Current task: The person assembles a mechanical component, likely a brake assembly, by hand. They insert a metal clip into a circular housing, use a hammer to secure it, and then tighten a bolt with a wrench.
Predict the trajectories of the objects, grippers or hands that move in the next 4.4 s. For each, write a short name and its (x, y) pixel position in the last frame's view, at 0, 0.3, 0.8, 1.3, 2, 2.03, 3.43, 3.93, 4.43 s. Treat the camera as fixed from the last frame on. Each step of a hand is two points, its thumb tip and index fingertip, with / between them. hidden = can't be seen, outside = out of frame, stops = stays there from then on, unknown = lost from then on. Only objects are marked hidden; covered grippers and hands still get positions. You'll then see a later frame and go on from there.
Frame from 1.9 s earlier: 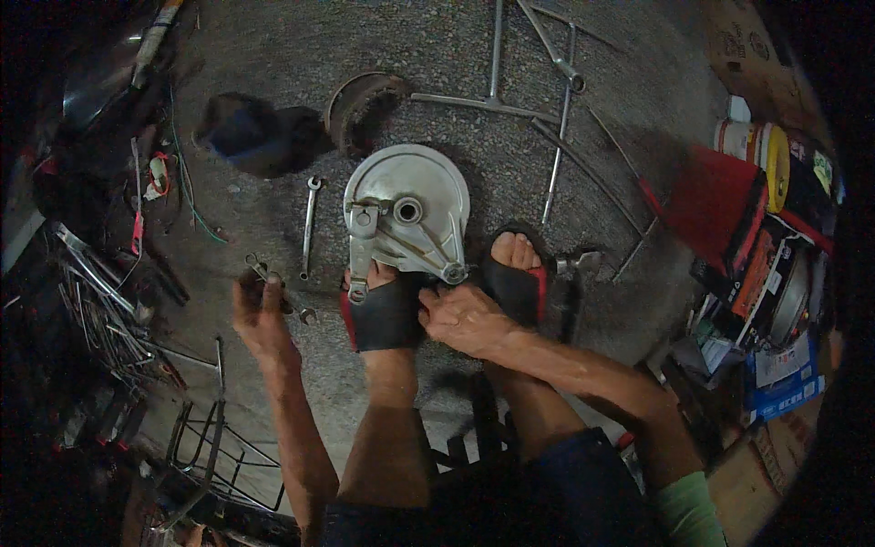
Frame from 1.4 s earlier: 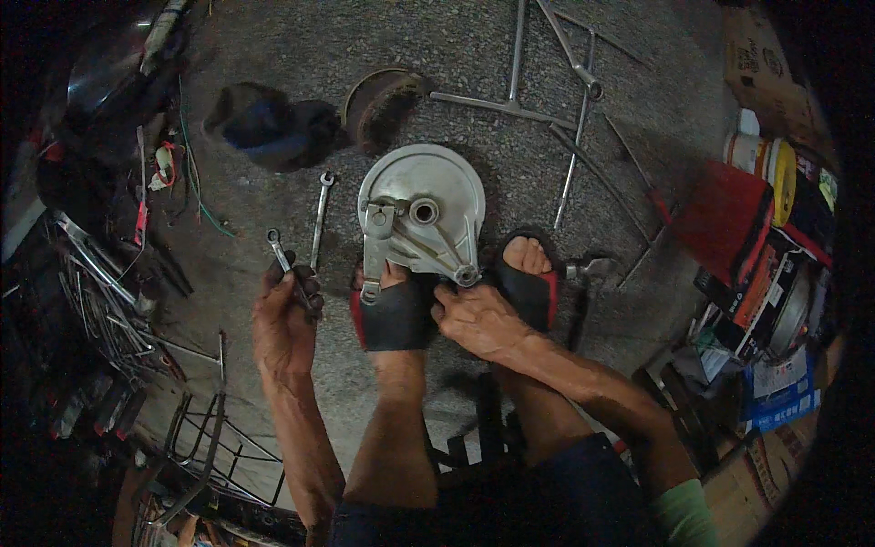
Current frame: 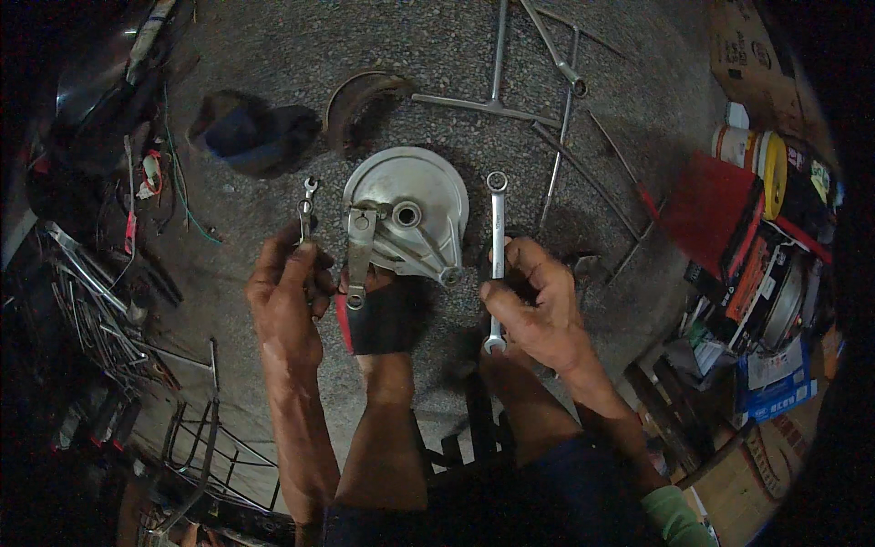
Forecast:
small dark combination wrench: (308, 253) (311, 257) (328, 237) (340, 233) (345, 234) stops
long silver combination wrench: (496, 264) (486, 269) (483, 264) (489, 272) (473, 269) (459, 273) (410, 283) (426, 151) (446, 157)
left hand: (305, 249)/(304, 229) (308, 248)/(309, 231) (333, 245)/(333, 212) (375, 245)/(346, 207) (374, 238)/(342, 209) stops
right hand: (482, 295)/(499, 279) (475, 294)/(494, 278) (481, 283)/(493, 272) (473, 281)/(486, 278) (438, 263)/(440, 248) (433, 266)/(436, 250) (395, 277)/(393, 243) (412, 141)/(412, 160) (442, 137)/(438, 166)

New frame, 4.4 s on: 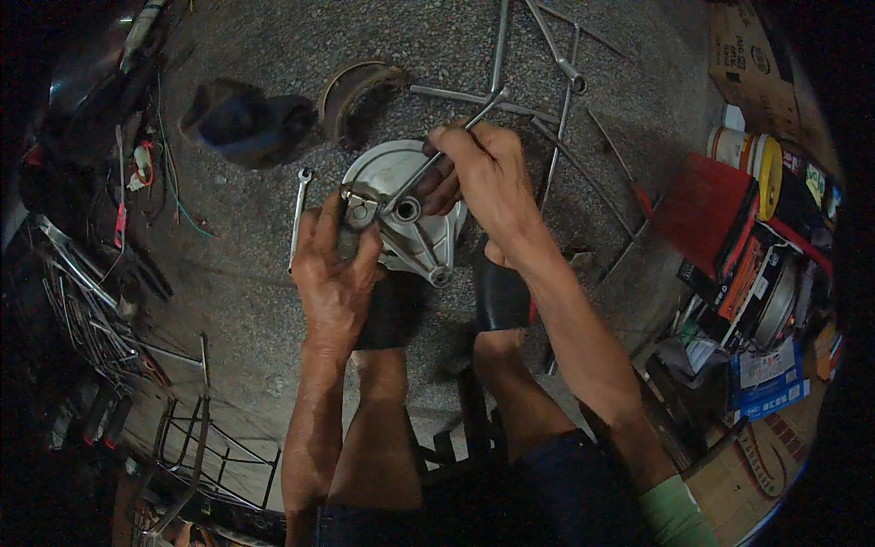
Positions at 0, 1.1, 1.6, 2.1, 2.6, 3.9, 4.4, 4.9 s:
long silver combination wrench: (442, 150) (419, 157) (442, 150) (475, 136) (427, 259) (402, 277) (385, 276) (430, 142)
right hand: (439, 129)/(433, 159) (390, 177)/(404, 170) (436, 128)/(433, 151) (457, 129)/(460, 142) (407, 257)/(406, 226) (395, 273)/(384, 239) (392, 273)/(374, 241) (421, 130)/(423, 151)

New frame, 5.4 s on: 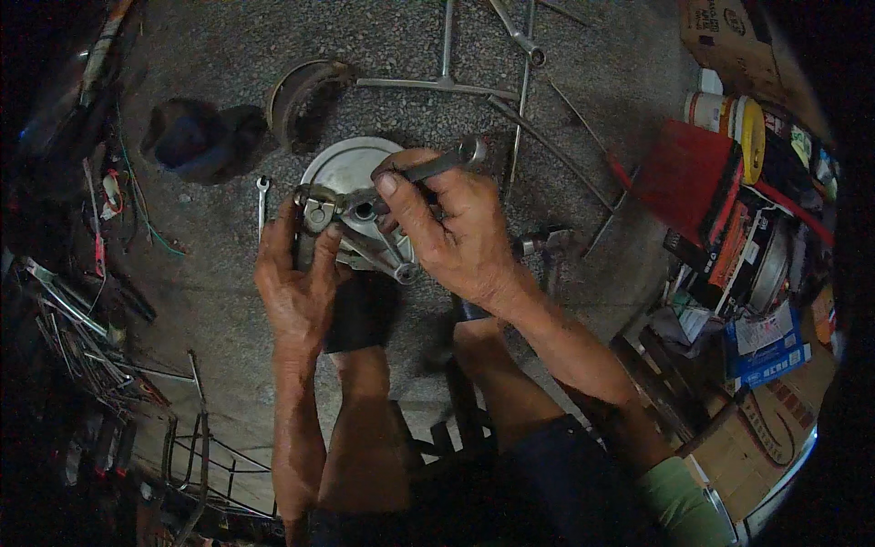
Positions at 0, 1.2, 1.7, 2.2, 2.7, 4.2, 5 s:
small dark combination wrench: (298, 228) (290, 213) (243, 208) (235, 211) (252, 221) (288, 258) (304, 259)
long silver combination wrench: (409, 175) (405, 174) (408, 175) (412, 176) (410, 176) (421, 203) (414, 261)
left hand: (327, 227)/(297, 199) (298, 209)/(300, 201) (250, 204)/(244, 189) (206, 219)/(200, 206) (256, 212)/(251, 194) (307, 228)/(295, 208) (342, 236)/(302, 201)
right hand: (384, 180)/(383, 176) (380, 184)/(381, 179) (382, 182)/(381, 182) (386, 184)/(386, 179) (385, 184)/(386, 179) (395, 210)/(392, 202) (383, 254)/(378, 227)

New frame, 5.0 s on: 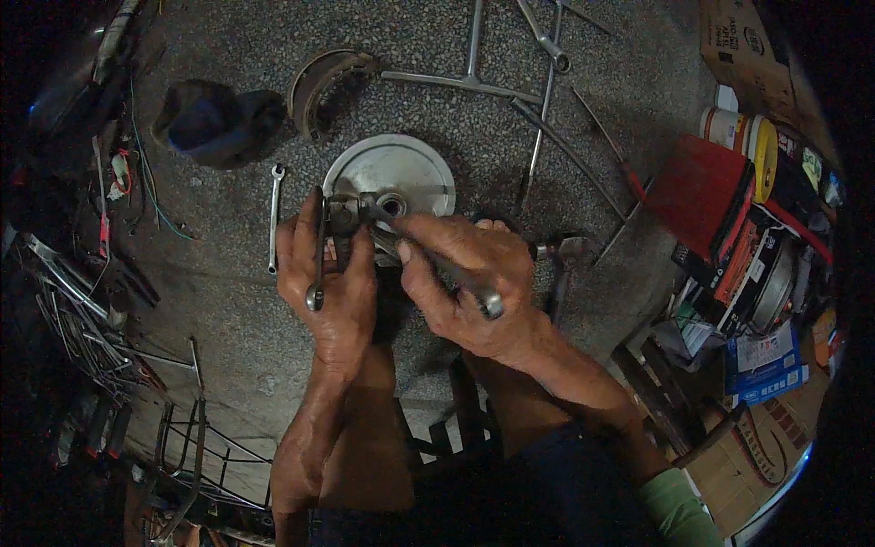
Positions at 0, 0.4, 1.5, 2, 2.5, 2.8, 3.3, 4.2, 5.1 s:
long silver combination wrench: (435, 260) (405, 285) (372, 134) (379, 128) (453, 135) (412, 253) (409, 143) (386, 299) (399, 131)
left hand: (358, 231)/(320, 193) (357, 232)/(320, 192) (358, 232)/(328, 192) (357, 231)/(339, 208) (357, 233)/(334, 207) (361, 233)/(336, 204) stops
right hand: (404, 251)/(401, 224) (389, 287)/(382, 245) (358, 143)/(382, 154) (360, 121)/(379, 137) (425, 149)/(434, 152) (390, 250)/(390, 219) (384, 156)/(391, 151) (378, 294)/(364, 261) (381, 131)/(395, 144)

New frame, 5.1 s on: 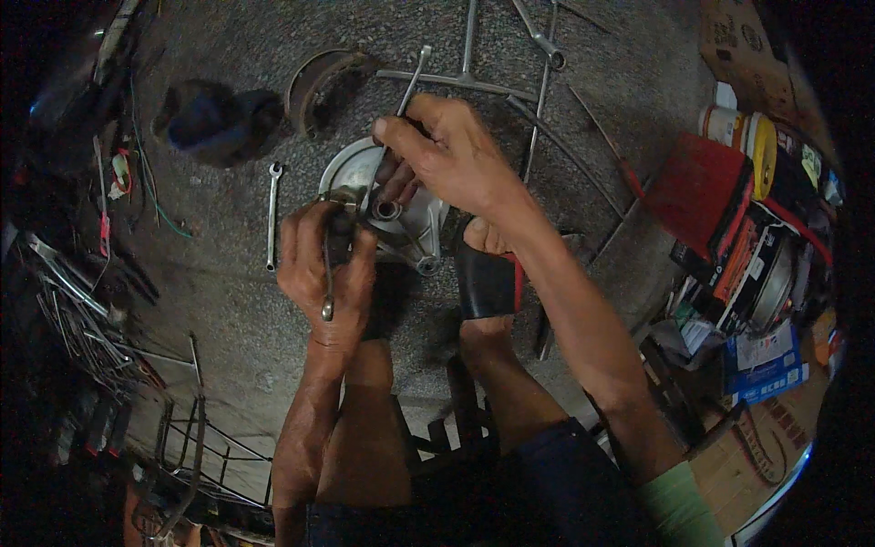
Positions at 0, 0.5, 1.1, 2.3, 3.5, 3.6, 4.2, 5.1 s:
long silver combination wrench: (394, 129) (459, 165) (392, 188) (380, 179) (413, 264) (409, 272) (412, 279) (391, 165)
right hand: (375, 129)/(389, 141) (422, 175)/(427, 168) (371, 211)/(377, 191) (361, 195)/(370, 183) (384, 263)/(381, 231) (383, 267)/(378, 235) (389, 273)/(380, 240) (371, 176)/(380, 173)

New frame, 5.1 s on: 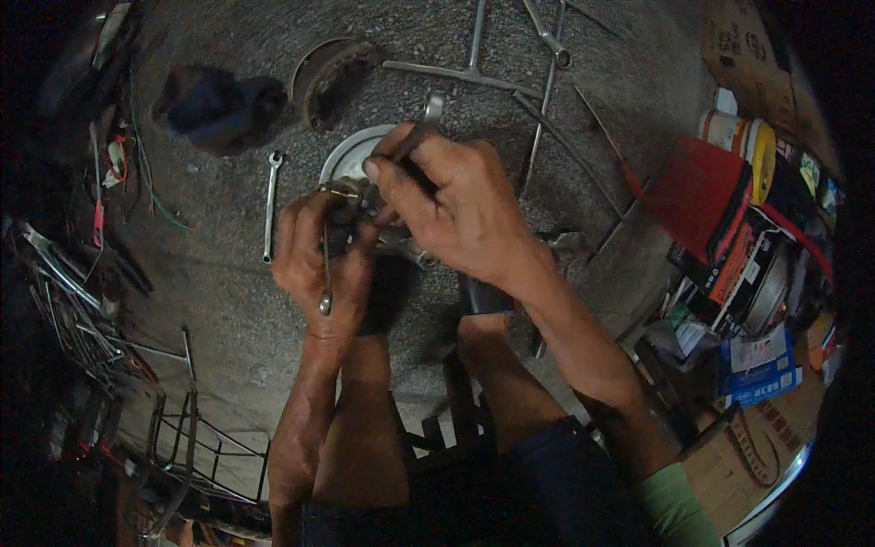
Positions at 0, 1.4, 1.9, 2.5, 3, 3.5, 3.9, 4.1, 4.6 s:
long silver combination wrench: (399, 155) (418, 271) (361, 284) (410, 144) (460, 112) (417, 264) (412, 280) (381, 289) (409, 198)
right hand: (378, 166)/(387, 163) (397, 262)/(391, 234) (364, 276)/(357, 238) (382, 158)/(390, 161) (440, 96)/(439, 119) (391, 256)/(390, 233) (385, 262)/(386, 232) (373, 270)/(365, 233) (382, 200)/(388, 192)

